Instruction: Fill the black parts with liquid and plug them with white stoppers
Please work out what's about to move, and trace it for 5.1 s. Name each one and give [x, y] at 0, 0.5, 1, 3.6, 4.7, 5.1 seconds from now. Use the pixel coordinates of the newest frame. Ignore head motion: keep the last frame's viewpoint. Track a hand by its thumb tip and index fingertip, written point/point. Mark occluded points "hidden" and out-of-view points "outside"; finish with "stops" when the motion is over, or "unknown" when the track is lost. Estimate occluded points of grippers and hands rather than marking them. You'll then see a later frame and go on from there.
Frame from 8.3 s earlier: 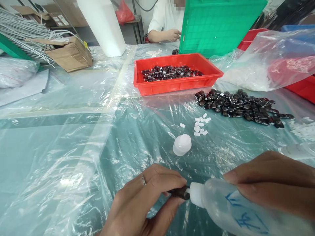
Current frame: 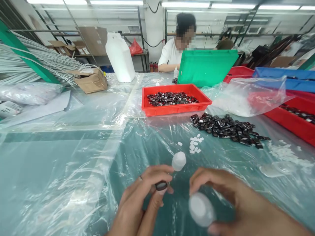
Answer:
translucent squeeze bottle with blue writing: [202, 210] [185, 223] stops
small black plastic part: [161, 187] [165, 192] [168, 200] hidden [168, 191] [158, 191]
small white stopper: hidden [199, 151] [200, 155] hidden [174, 186] hidden
small white stopper: hidden hidden hidden hidden outside [151, 202]
left hand: [161, 187]/[174, 182] [163, 190]/[178, 183] [162, 197]/[180, 189] unknown
right hand: [208, 221]/[193, 194] [200, 153]/[197, 150] [202, 156]/[202, 158] [312, 161]/outside outside [169, 198]/[147, 206]

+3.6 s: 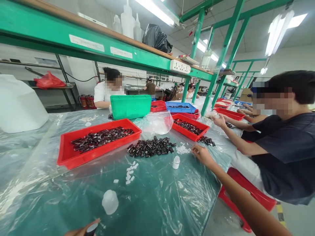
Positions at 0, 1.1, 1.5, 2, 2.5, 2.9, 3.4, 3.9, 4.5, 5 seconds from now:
small white stopper: hidden [185, 150] outside outside outside outside outside stops
right hand: [189, 151]/[190, 148] [181, 150]/[182, 147] outside [77, 235]/outside outside outside outside [88, 235]/outside outside outside

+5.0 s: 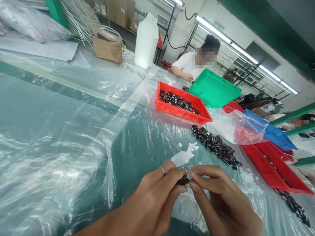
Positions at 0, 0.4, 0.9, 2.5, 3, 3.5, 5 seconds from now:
translucent squeeze bottle with blue writing: [186, 208] [186, 208] [186, 208] [186, 208] [186, 208] [186, 208] [221, 185]
small black plastic part: hidden hidden hidden outside outside outside [190, 176]
left hand: [181, 186]/[189, 190] [181, 188]/[191, 191] [181, 184]/[197, 183] unknown
right hand: [195, 182]/[192, 183] [194, 184]/[193, 191] [194, 185]/[195, 176] outside outside outside/[208, 222] [225, 188]/[226, 168]

